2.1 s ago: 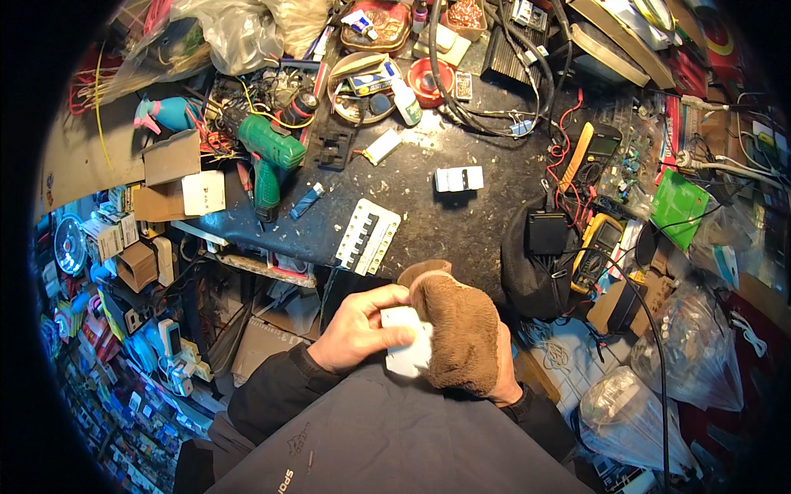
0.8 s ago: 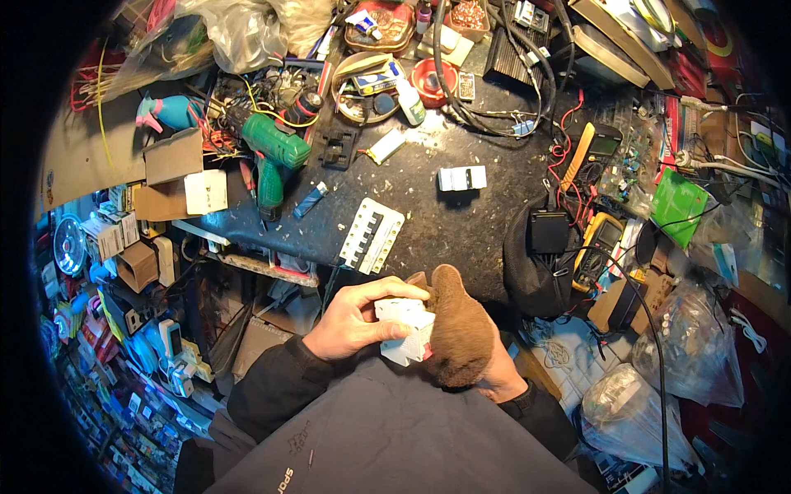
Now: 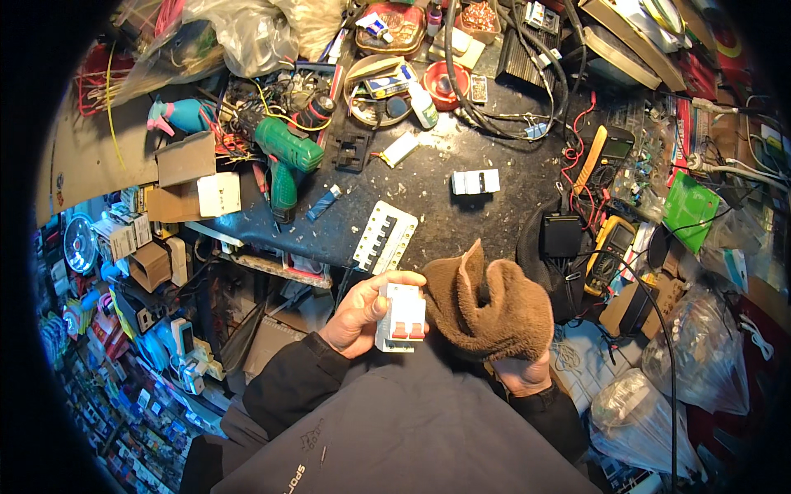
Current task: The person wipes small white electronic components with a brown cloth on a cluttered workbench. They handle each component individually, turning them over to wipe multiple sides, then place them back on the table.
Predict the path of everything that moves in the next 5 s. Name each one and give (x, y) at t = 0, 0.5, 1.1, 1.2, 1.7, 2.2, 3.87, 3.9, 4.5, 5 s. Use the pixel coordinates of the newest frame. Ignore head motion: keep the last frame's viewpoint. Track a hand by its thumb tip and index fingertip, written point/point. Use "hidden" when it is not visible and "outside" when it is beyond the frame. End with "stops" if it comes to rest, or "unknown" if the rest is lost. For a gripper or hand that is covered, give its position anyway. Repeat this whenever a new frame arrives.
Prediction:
white circuit breaker with red switches: (402, 317) (413, 321) (387, 322) (392, 323) (389, 314) (418, 336) (412, 302) (412, 302) (422, 304) (429, 335)
brown cloth: (489, 306) (461, 310) (502, 328) (501, 315) (492, 326) (472, 322) (477, 312) (476, 315) (481, 312) (471, 303)
left hand: (380, 305)/(420, 282) (405, 288)/(435, 286) (374, 275)/(417, 282) (381, 281)/(424, 291) (380, 276)/(416, 284) (411, 302)/(429, 303) (390, 277)/(422, 284) (390, 277)/(422, 284) (424, 328)/(423, 281) (442, 358)/(436, 307)
right hand: (534, 337)/(507, 279) (451, 317)/(448, 283) (509, 308)/(483, 279) (508, 315)/(485, 282) (464, 338)/(451, 294) (440, 322)/(422, 290) (450, 322)/(447, 301) (447, 315)/(443, 293) (440, 291)/(440, 266) (430, 328)/(437, 292)

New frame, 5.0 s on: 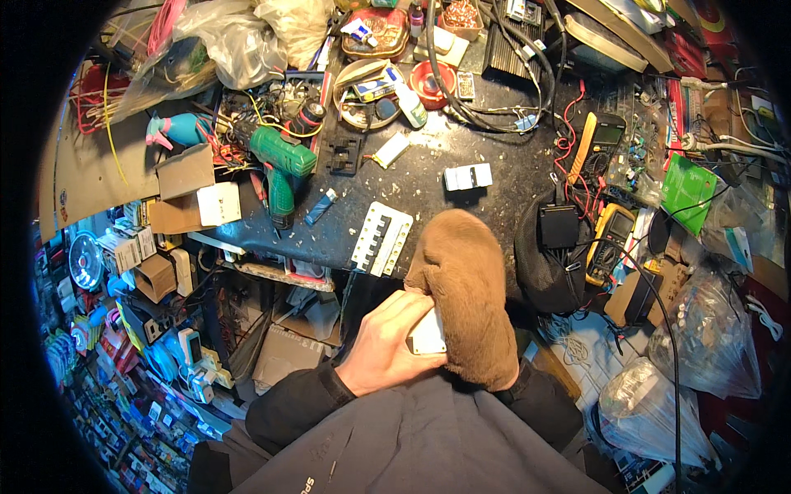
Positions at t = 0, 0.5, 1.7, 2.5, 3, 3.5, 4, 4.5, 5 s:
white circuit breaker with red switches: (428, 331) (418, 304) (424, 305) (426, 302) (426, 300) (421, 303) (396, 306) (413, 309) (431, 327)
brown cloth: (467, 296) (489, 294) (480, 304) (483, 303) (483, 302) (480, 303) (487, 309) (449, 296) (495, 293)
left hand: (442, 354)/(434, 302) (407, 278)/(424, 262) (404, 288)/(421, 268) (410, 287)/(422, 267) (409, 286)/(422, 265) (398, 280)/(418, 266) (366, 268)/(415, 271) (418, 296)/(437, 279) (443, 350)/(445, 305)
right hand: (428, 324)/(432, 287) (451, 317)/(450, 276) (446, 331)/(444, 286) (447, 328)/(446, 288) (447, 329)/(443, 285) (449, 329)/(445, 290) (441, 306)/(433, 264) (413, 321)/(420, 272) (448, 313)/(453, 275)

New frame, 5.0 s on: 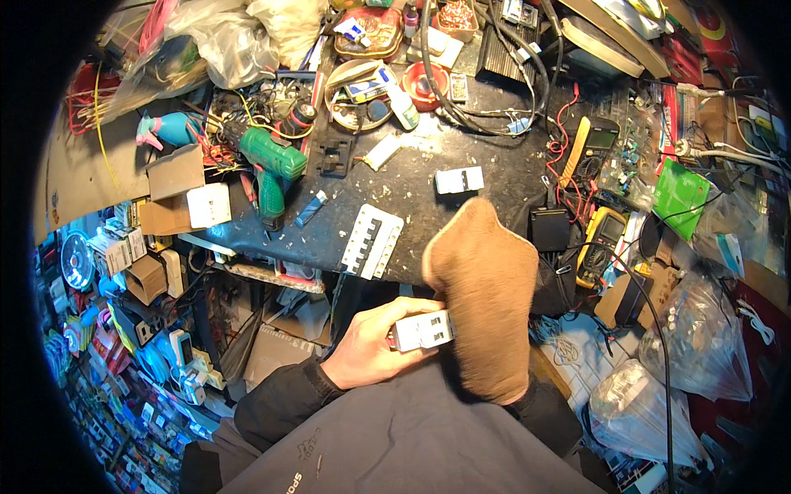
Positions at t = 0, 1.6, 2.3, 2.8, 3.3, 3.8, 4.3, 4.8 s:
white circuit breaker with red switches: (421, 331) hidden (374, 291) (377, 267) (417, 305) (456, 319) stops
brown cloth: (486, 296) (439, 296) (436, 306) (468, 322) (475, 309) stops
left hand: (433, 354)/(435, 309) (429, 351)/(434, 302) (354, 294)/(385, 255) (346, 294)/(381, 242) (419, 343)/(420, 271) (438, 352)/(435, 285) (452, 353)/(455, 313) (464, 353)/(474, 313)
right hand: (439, 316)/(443, 278) (399, 310)/(400, 273) (447, 302)/(420, 267) (432, 334)/(430, 302) (437, 308)/(444, 260) (424, 311)/(434, 263) (443, 300)/(444, 263) (457, 293)/(441, 267)

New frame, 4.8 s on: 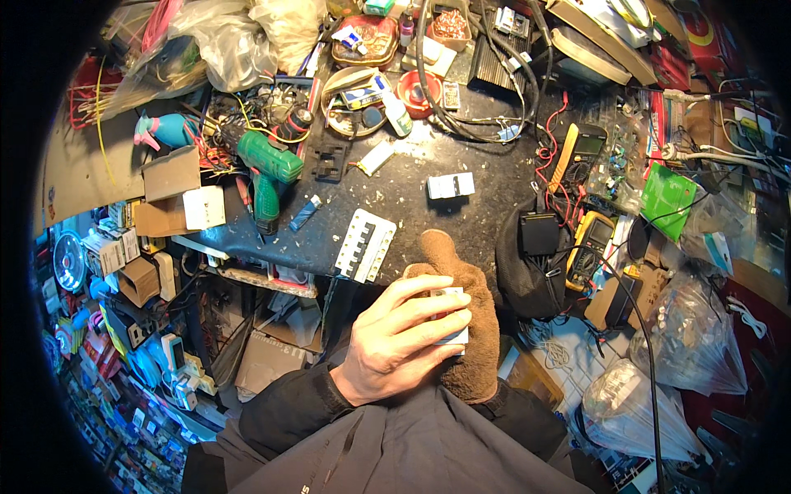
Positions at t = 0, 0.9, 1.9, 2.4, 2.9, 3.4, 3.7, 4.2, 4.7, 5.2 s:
white circuit breaker with red switches: (450, 320) (450, 323) (449, 322) (438, 310) (428, 327) (433, 319) (436, 316) (432, 312) (425, 311) (412, 313)
brown cloth: (470, 315) (473, 313) (480, 309) (469, 319) (457, 334) (464, 312) (473, 309) (480, 308) (478, 311) (475, 319)
left hand: (458, 351)/(467, 312) (452, 356)/(461, 323) (439, 345)/(432, 291) (435, 331)/(438, 281) (432, 326)/(436, 294) (431, 344)/(429, 286) (426, 342)/(431, 300) (415, 331)/(416, 295) (397, 318)/(399, 271) (385, 309)/(406, 283)
right hand: (450, 295)/(434, 270) (451, 302)/(439, 274) (440, 316)/(443, 286) (417, 315)/(422, 277) (398, 332)/(410, 288) (422, 306)/(419, 273) (426, 324)/(434, 292) (435, 316)/(440, 274) (438, 343)/(437, 325) (422, 345)/(438, 320)

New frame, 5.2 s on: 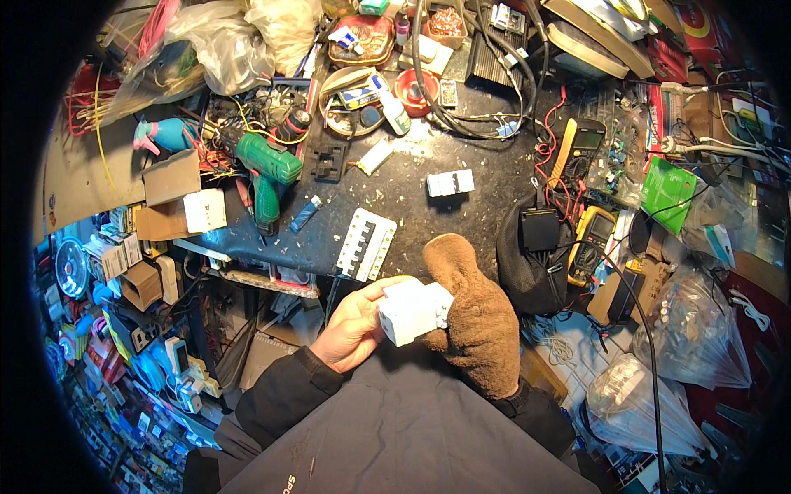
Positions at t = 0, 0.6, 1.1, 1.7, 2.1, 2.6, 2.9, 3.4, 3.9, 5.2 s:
white circuit breaker with red switches: (414, 311) (419, 314) (425, 320) (409, 303) (427, 322) (428, 300) (436, 304) (453, 313) (446, 319) (454, 316)
brown cloth: (477, 316) (475, 317) (476, 318) (474, 315) (474, 318) (476, 300) (475, 303) (466, 309) (459, 322) (461, 317)
left hand: (387, 308)/(408, 281) (389, 316)/(390, 283) (399, 334)/(398, 277) (386, 303)/(407, 281) (407, 318)/(419, 295) (405, 303)/(403, 277) (432, 323)/(423, 285) (448, 344)/(445, 309) (438, 327)/(438, 296) (456, 346)/(459, 294)
right hand: (424, 343)/(440, 318) (435, 337)/(444, 311) (430, 321)/(433, 274) (432, 303)/(440, 270) (437, 313)/(447, 280) (441, 313)/(455, 275) (442, 328)/(453, 287) (440, 312)/(443, 280) (424, 313)/(422, 280) (434, 315)/(427, 291)

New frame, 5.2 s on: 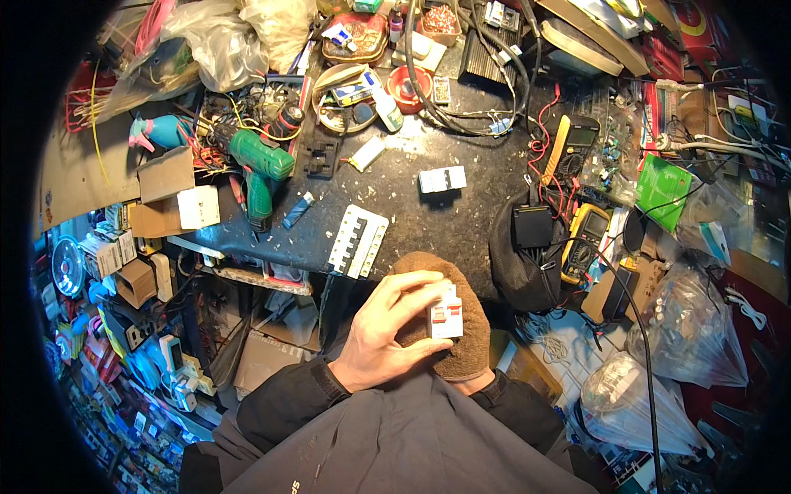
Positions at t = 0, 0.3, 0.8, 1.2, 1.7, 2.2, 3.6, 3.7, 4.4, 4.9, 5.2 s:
left hand: (447, 343)/(450, 290) (445, 342)/(453, 302) (434, 325)/(437, 294) (441, 341)/(445, 302) (443, 336)/(450, 312) (441, 335)/(438, 293) (443, 333)/(448, 302) (443, 333)/(448, 306) (433, 328)/(433, 279) stops
right hand: (425, 312)/(419, 288) (417, 311)/(414, 289) (413, 315)/(421, 280) (419, 308)/(419, 280) (416, 306)/(412, 283) (429, 303)/(424, 279) (415, 300)/(412, 271) (419, 298)/(413, 274) (416, 307)/(416, 282) stops

